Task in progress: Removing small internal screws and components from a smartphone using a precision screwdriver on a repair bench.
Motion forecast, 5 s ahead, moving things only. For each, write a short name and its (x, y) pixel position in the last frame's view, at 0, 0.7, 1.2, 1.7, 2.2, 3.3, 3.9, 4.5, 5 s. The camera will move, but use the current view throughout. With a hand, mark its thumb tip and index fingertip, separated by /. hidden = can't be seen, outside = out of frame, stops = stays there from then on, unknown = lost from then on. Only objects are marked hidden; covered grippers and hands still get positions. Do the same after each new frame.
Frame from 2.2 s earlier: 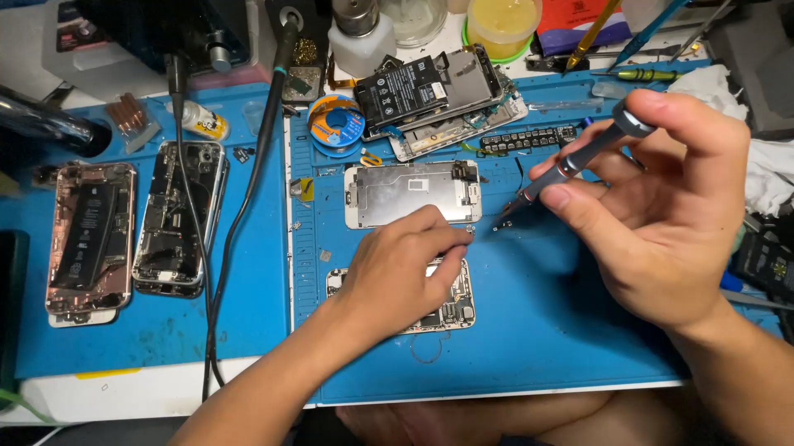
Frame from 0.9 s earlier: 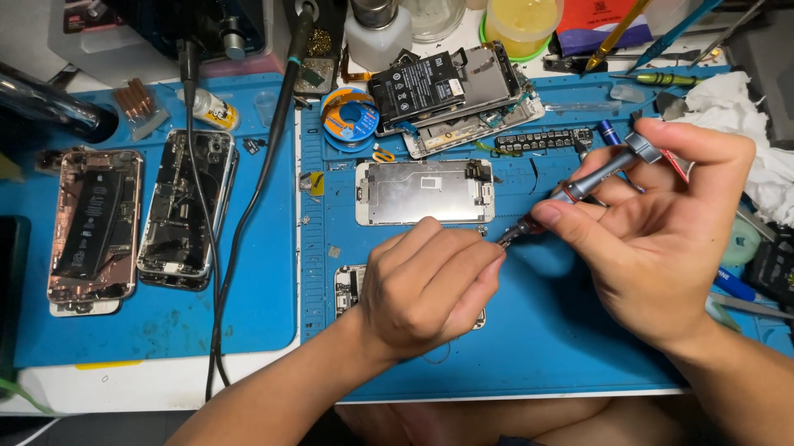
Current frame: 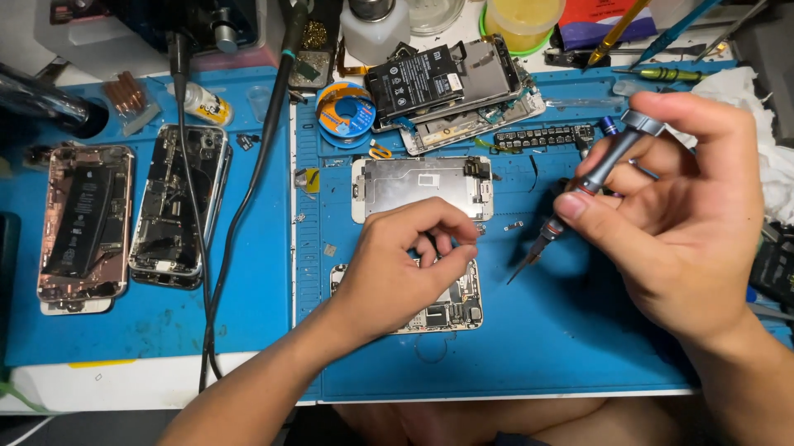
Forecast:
gray precision screwdriver: (583, 192) (542, 275) (529, 259) (531, 257) (541, 253) (545, 226) (533, 229) stops
left hand: (470, 251)/(476, 244) (491, 284)/(496, 258) (491, 295)/(496, 269) (492, 283)/(492, 252) (492, 267)/(497, 258) (470, 277)/(476, 272) (472, 277)/(476, 268) (470, 274)/(474, 269) (464, 275)/(471, 265)
right hand: (570, 206)/(648, 114) (538, 254)/(488, 184) (509, 285)/(475, 217) (505, 284)/(481, 212) (507, 274)/(496, 199) (549, 221)/(515, 159) (541, 233)/(558, 180) (534, 234)/(551, 183) (534, 233)/(552, 184)

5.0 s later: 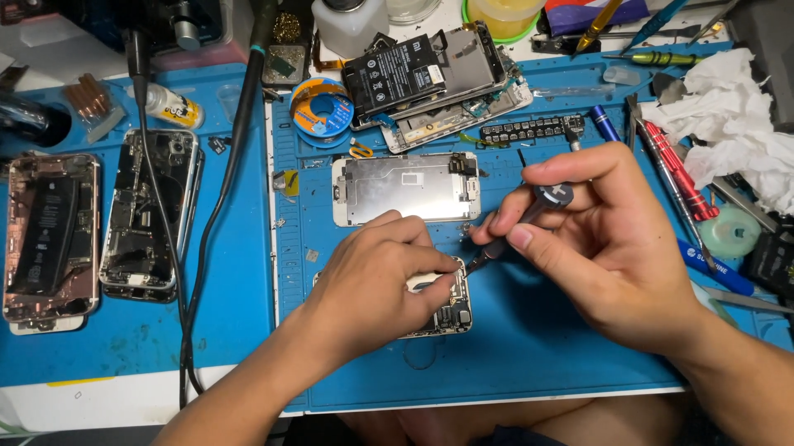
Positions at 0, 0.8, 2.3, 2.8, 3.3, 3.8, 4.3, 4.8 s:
gray precision screwdriver: (516, 230) (516, 229) (532, 198) (532, 206) (543, 205) (552, 203) (580, 205) (584, 206)
left hand: (451, 278)/(459, 267) (441, 284)/(431, 294) (443, 285)/(430, 290) (441, 258)/(442, 255) (455, 268)/(462, 251) (453, 263)/(457, 260) (473, 270)/(454, 271) (474, 272)/(458, 272)
right hand: (520, 236)/(538, 183) (522, 234)/(543, 180) (541, 201)/(578, 148) (546, 205)/(582, 147) (569, 201)/(607, 136) (580, 200)/(626, 128) (623, 197)/(680, 119) (628, 200)/(681, 120)

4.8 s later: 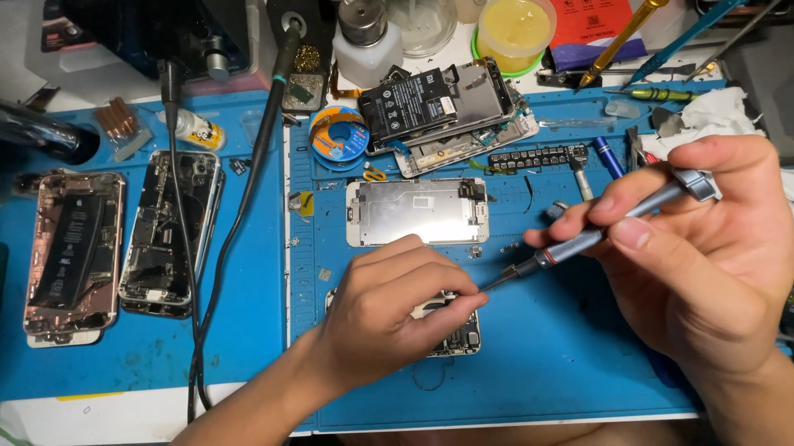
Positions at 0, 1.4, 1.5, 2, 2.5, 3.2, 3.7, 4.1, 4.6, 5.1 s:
gray precision screwdriver: (592, 237) (553, 224) (545, 231) (508, 256) (502, 260) (498, 262) (497, 289) (498, 293) (504, 280) (513, 273)
left hand: (487, 297)/(471, 296) (469, 283)/(459, 280) (468, 291)/(456, 270) (461, 312)/(434, 320) (461, 318)/(440, 316) (458, 319)/(442, 316) (457, 327)/(443, 316) (454, 322)/(448, 315) (459, 326)/(442, 320) (453, 296)/(432, 310)
right hand: (633, 231)/(681, 160) (552, 259)/(616, 159) (548, 266)/(604, 163) (516, 286)/(533, 216) (512, 284)/(520, 215) (505, 286)/(514, 218) (524, 307)/(516, 276) (507, 330)/(514, 280) (513, 305)/(519, 260) (525, 295)/(546, 243)

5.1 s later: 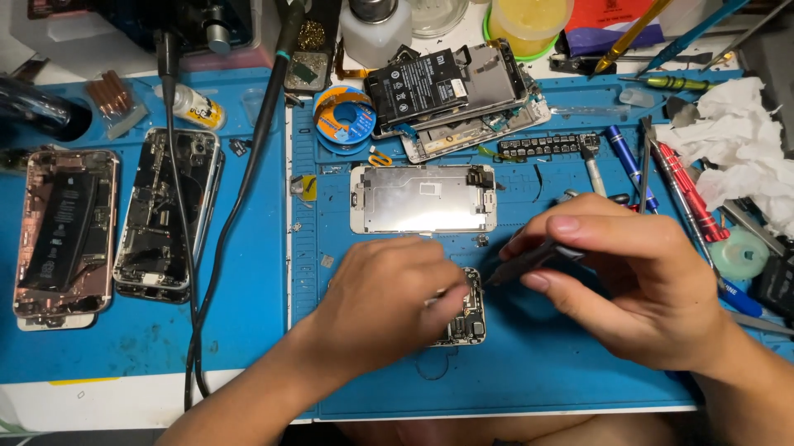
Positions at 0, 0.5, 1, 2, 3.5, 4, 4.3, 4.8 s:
gray precision screwdriver: (528, 260) (581, 243) (582, 244) (618, 247) (609, 242) (621, 229) stops
left hand: (461, 284)/(439, 298) (481, 289)/(479, 283) (482, 284)/(477, 284) (486, 278)/(486, 275) (486, 278)/(484, 279) (474, 287)/(474, 295) (480, 292)/(476, 296) (480, 288)/(478, 290)
right hand: (538, 284)/(566, 229) (594, 267)/(673, 188) (594, 271)/(680, 200) (622, 267)/(750, 192) (613, 272)/(738, 190) (625, 254)/(750, 165) (626, 249)/(750, 158) (620, 250)/(746, 169)

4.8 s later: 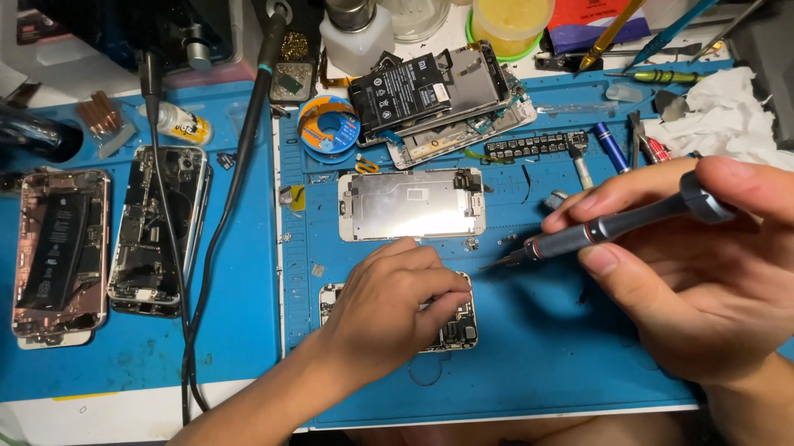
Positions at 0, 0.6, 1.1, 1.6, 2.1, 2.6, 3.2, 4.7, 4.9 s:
gray precision screwdriver: (595, 232) (591, 233) (592, 234) (597, 237) (596, 235) (594, 233) (594, 231) (554, 229) (557, 229)
left hand: (469, 293)/(467, 295) (457, 289)/(457, 310) (458, 293)/(462, 302) (460, 293)/(464, 285) (460, 288)/(467, 291) (459, 289)/(454, 292) (462, 289)/(453, 295) (455, 338)/(461, 304) (455, 341)/(463, 302)
right hand: (600, 253)/(712, 171) (596, 254)/(705, 173) (594, 258)/(710, 172) (599, 261)/(724, 173) (600, 257)/(713, 175) (597, 253)/(711, 176) (597, 254)/(709, 172) (566, 257)/(627, 178) (567, 259)/(633, 178)

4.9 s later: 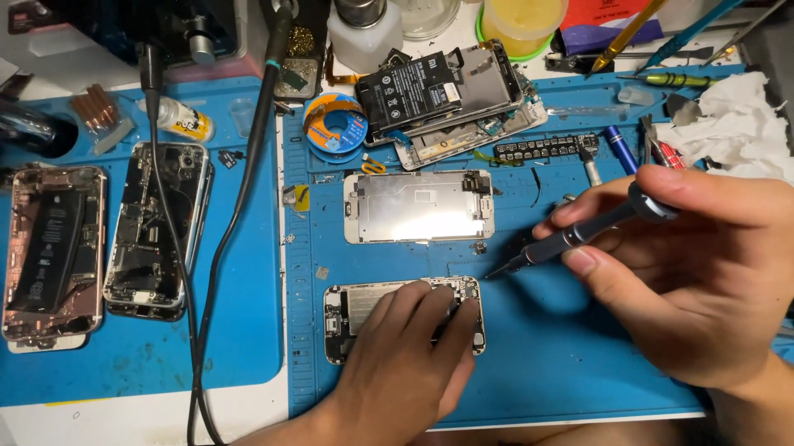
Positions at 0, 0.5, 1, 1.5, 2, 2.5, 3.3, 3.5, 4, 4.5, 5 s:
gray precision screwdriver: (573, 235) (575, 237) (568, 236) (577, 243) (577, 243) (577, 244) (581, 246) stops
left hand: (462, 346)/(472, 308) (466, 342)/(472, 304) (466, 310)/(460, 317) (468, 307)/(470, 307) (471, 306)/(468, 304) (474, 301)/(478, 302) (478, 310)/(473, 315) (477, 310)/(468, 324) (471, 326)/(470, 334) (477, 344)/(482, 306) (472, 314)/(467, 327)
right hand: (582, 265)/(656, 184) (583, 267)/(656, 186) (575, 264)/(652, 189) (584, 264)/(669, 192) (581, 268)/(670, 192) (582, 268)/(670, 195) (587, 272)/(676, 196) (589, 272)/(680, 195) (593, 270)/(685, 192) stops

